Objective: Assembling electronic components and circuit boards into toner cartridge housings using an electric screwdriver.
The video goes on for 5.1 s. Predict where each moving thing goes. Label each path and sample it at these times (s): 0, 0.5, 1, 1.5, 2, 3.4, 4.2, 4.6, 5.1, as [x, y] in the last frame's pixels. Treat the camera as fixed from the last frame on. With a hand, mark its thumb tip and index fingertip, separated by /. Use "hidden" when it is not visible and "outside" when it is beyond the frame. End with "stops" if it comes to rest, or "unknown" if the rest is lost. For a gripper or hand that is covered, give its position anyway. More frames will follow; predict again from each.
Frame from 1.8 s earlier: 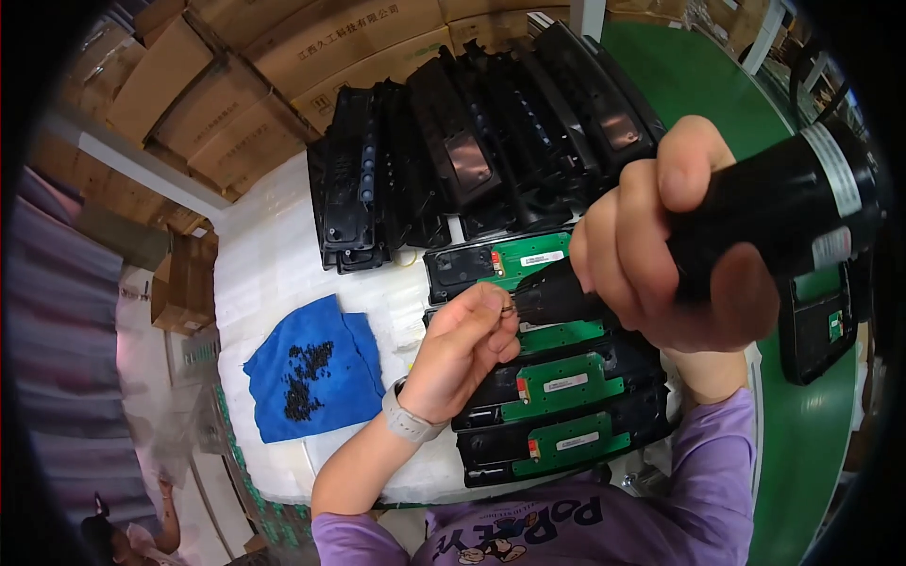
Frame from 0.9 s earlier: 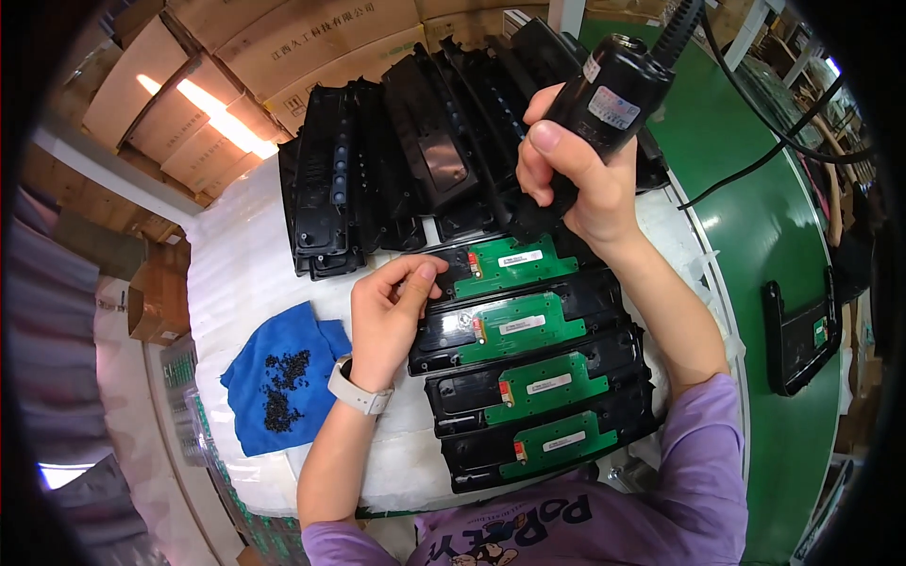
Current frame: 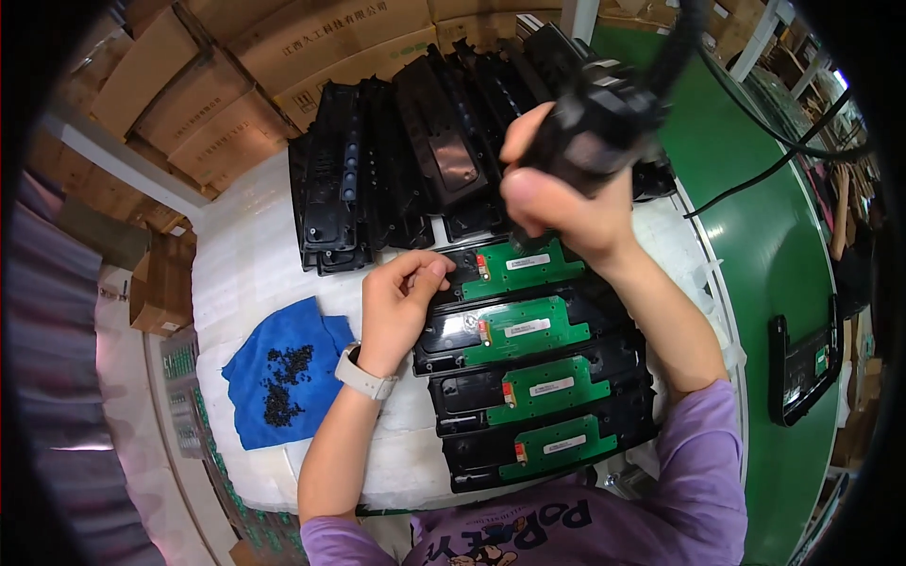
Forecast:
black electric screwdriver: [576, 151] [644, 172] [610, 164] [549, 143] [503, 160] [620, 177] [606, 151] [573, 168] [550, 204]
left hand: [448, 267]/[452, 269] [483, 301]/[487, 294] [478, 291]/[483, 290] [443, 263]/[444, 265] [438, 261]/[447, 274] [478, 313]/[477, 300] [395, 254]/[408, 245] [390, 248]/[409, 245] [416, 255]/[418, 248]
right hand: [509, 177]/[514, 146] [695, 134]/[627, 112] [619, 100]/[594, 107] [490, 159]/[494, 142] [439, 205]/[461, 198] [652, 125]/[591, 122] [561, 154]/[542, 142] [502, 205]/[509, 181] [479, 244]/[497, 213]

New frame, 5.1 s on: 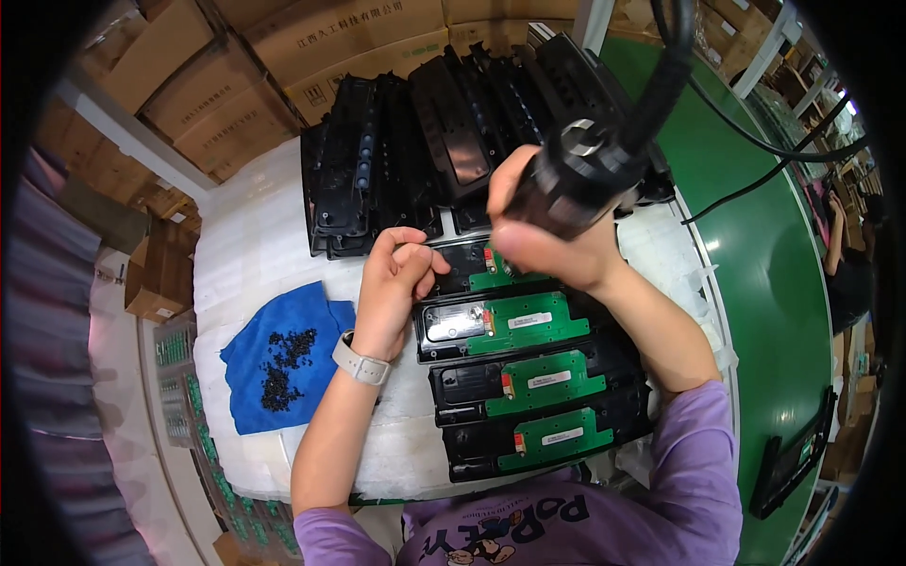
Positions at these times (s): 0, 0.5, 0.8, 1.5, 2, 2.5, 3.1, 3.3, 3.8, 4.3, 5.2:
black electric screwdriver: [562, 195] [645, 171] [634, 177] [597, 194] [575, 229] [662, 187] [649, 195] [679, 189] [657, 199] [643, 233] [663, 267]
pinch of small black screws: hidden [488, 280] [489, 290] hidden hidden [492, 296] [498, 297] hidden hidden hidden hidden
left hand: [426, 245]/[428, 238] [485, 281]/[489, 281] [485, 296]/[487, 290] [410, 241]/[429, 236] [434, 243]/[442, 247] [487, 293]/[485, 296] [494, 305]/[491, 296] [520, 320]/[502, 264] [489, 298]/[487, 281] [487, 297]/[490, 283] [305, 355]/[292, 344]
right hand: [496, 228]/[513, 201] [672, 125]/[638, 114] [663, 133]/[618, 126] [533, 235]/[536, 201] [503, 282]/[512, 252] [707, 157]/[663, 134] [682, 153]/[646, 140] [702, 156]/[666, 146] [602, 232]/[598, 199] [569, 274]/[580, 245] [680, 301]/[642, 228]

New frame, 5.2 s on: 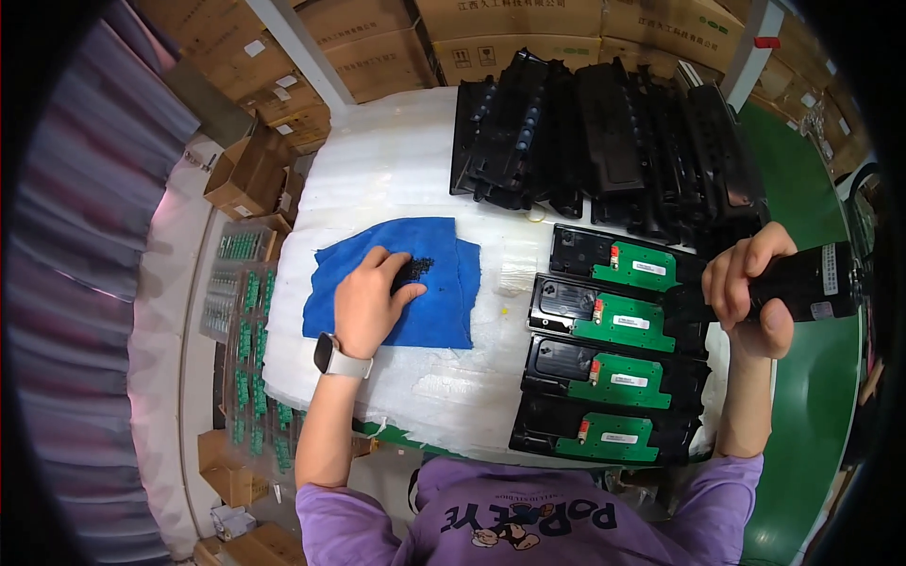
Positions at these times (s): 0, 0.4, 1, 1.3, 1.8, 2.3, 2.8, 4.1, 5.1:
black electric screwdriver: [767, 290] [756, 290] [816, 284] [817, 276] [807, 290] [812, 303] [803, 323] [748, 225] [782, 255]
pinch of small black screws: hidden [396, 268] [600, 272] [632, 303] [627, 317] [628, 311] [627, 308] hidden [622, 305]
left hand: [411, 282]/[402, 268] [393, 271]/[391, 266] [591, 259]/[601, 269] [622, 297]/[631, 302] [616, 318]/[629, 315] [616, 307]/[630, 318] [615, 306]/[627, 324] [574, 240]/[576, 253] [615, 307]/[621, 309]
right hand: [775, 316]/[757, 259] [759, 311]/[741, 264] [839, 309]/[805, 248] [852, 302]/[820, 240] [848, 324]/[808, 254] [841, 345]/[810, 272] [799, 408]/[809, 316] [702, 228]/[708, 221] [809, 236]/[777, 211]

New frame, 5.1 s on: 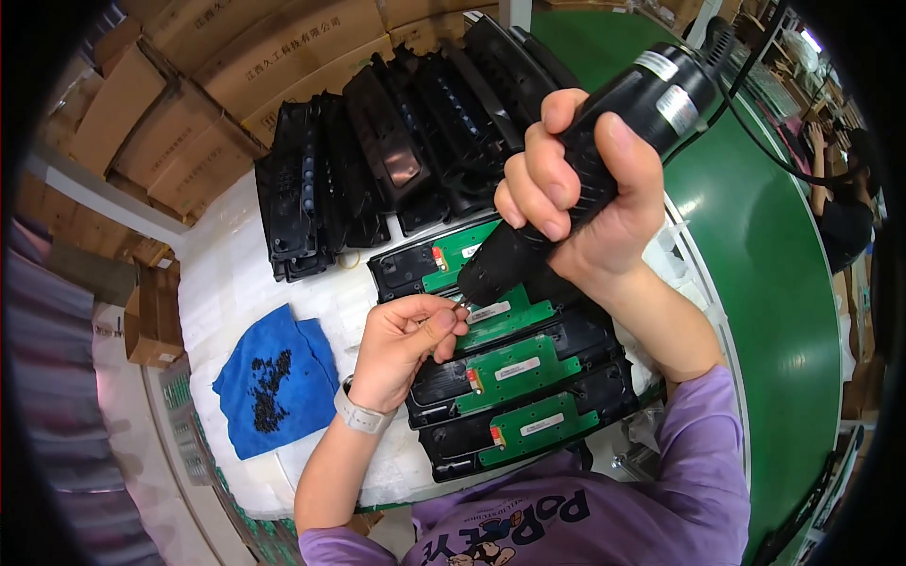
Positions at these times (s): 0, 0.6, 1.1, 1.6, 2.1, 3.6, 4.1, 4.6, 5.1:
black electric screwdriver: [587, 163] [559, 111] [520, 123] [592, 146] [583, 164] [420, 236] [442, 206] [533, 156] [519, 158]
pinch of small black screws: [460, 307] hidden hidden [444, 295] [455, 303] hidden hidden [422, 296] [438, 305]
left hand: [451, 315]/[463, 310] [386, 274]/[411, 274] [371, 262]/[376, 260] [437, 297]/[438, 299] [452, 309]/[454, 308] [376, 275]/[376, 267] [369, 269]/[377, 262] [412, 300]/[419, 292] [429, 303]/[430, 291]
right hand: [619, 112]/[549, 113] [506, 122]/[502, 115] [467, 150]/[487, 162] [621, 102]/[568, 96] [611, 121]/[544, 124] [374, 299]/[365, 269] [389, 283]/[381, 239] [573, 90]/[510, 91] [528, 103]/[485, 113]

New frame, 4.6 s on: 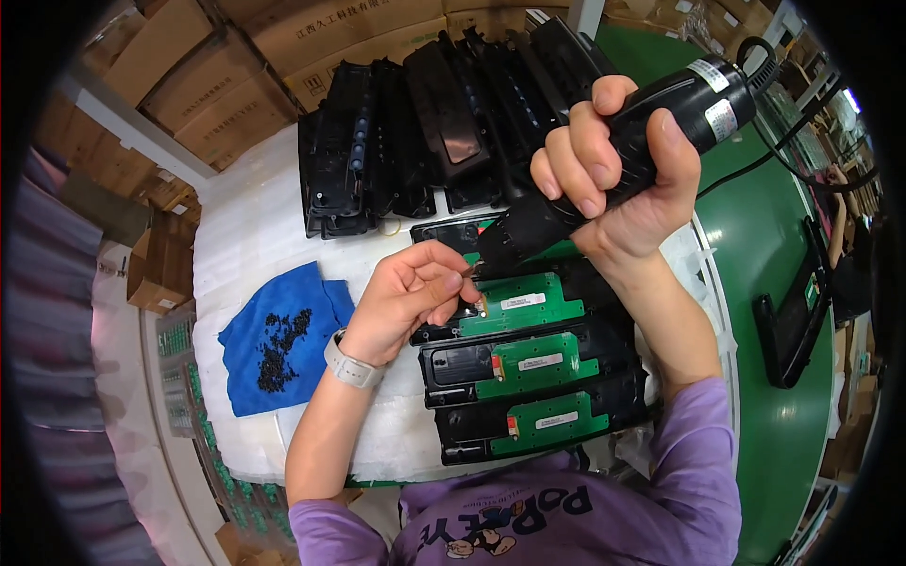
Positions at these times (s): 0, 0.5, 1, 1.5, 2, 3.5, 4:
black electric screwdriver: [623, 158] [606, 157] [558, 192] [522, 252] [652, 160] [603, 183] [593, 196]
left hand: [457, 276]/[464, 269] [471, 281]/[473, 270] [437, 260]/[443, 241] [431, 246]/[443, 241] [439, 257]/[453, 264] [475, 284]/[471, 257] [468, 282]/[471, 265]
right hand: [667, 110]/[615, 96] [624, 110]/[583, 109] [482, 252]/[486, 214] [465, 321]/[463, 284] [708, 170]/[612, 132] [534, 247]/[530, 204] [522, 264]/[527, 224]

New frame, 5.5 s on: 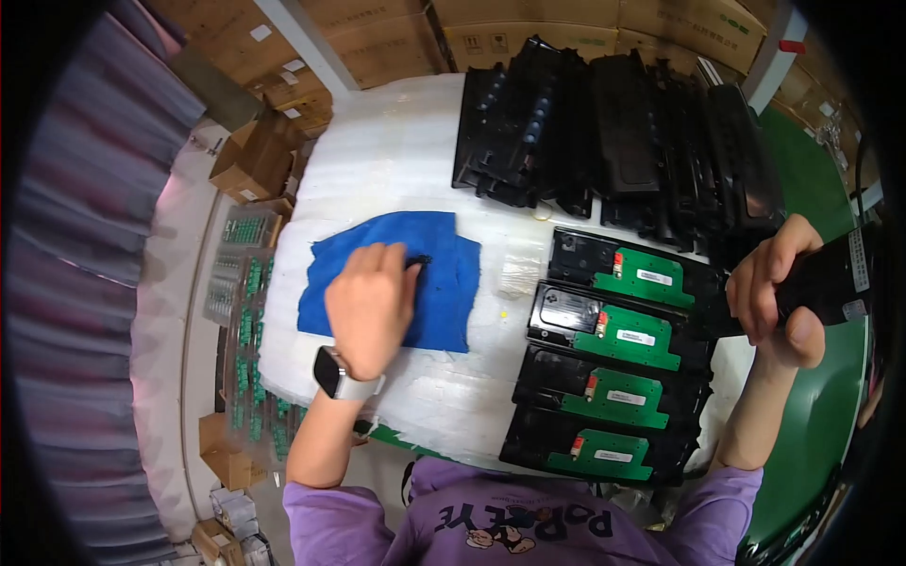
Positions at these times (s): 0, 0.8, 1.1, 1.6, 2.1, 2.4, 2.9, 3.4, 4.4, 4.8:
black electric screwdriver: [800, 286] [790, 291] [832, 301] [827, 309] [825, 315] [800, 285] [817, 286] [817, 305] [815, 347] [812, 344]
pinch of small black screws: hidden [407, 254] [611, 257] [642, 305] [633, 316] [636, 312] hidden hidden [643, 332] [639, 338]
left hand: [413, 269]/[402, 260] [404, 249]/[414, 253] [599, 251]/[609, 257] [634, 307]/[637, 298] [631, 319]/[633, 312] [634, 331]/[635, 316] [605, 258]/[607, 265] [595, 248]/[593, 248] [635, 328]/[637, 329] [633, 346]/[635, 337]
right hand: [804, 324]/[783, 259] [754, 331]/[745, 267] [860, 321]/[834, 256] [869, 334]/[848, 264] [847, 349]/[821, 281] [838, 260]/[821, 234] [802, 275]/[791, 247] unknown

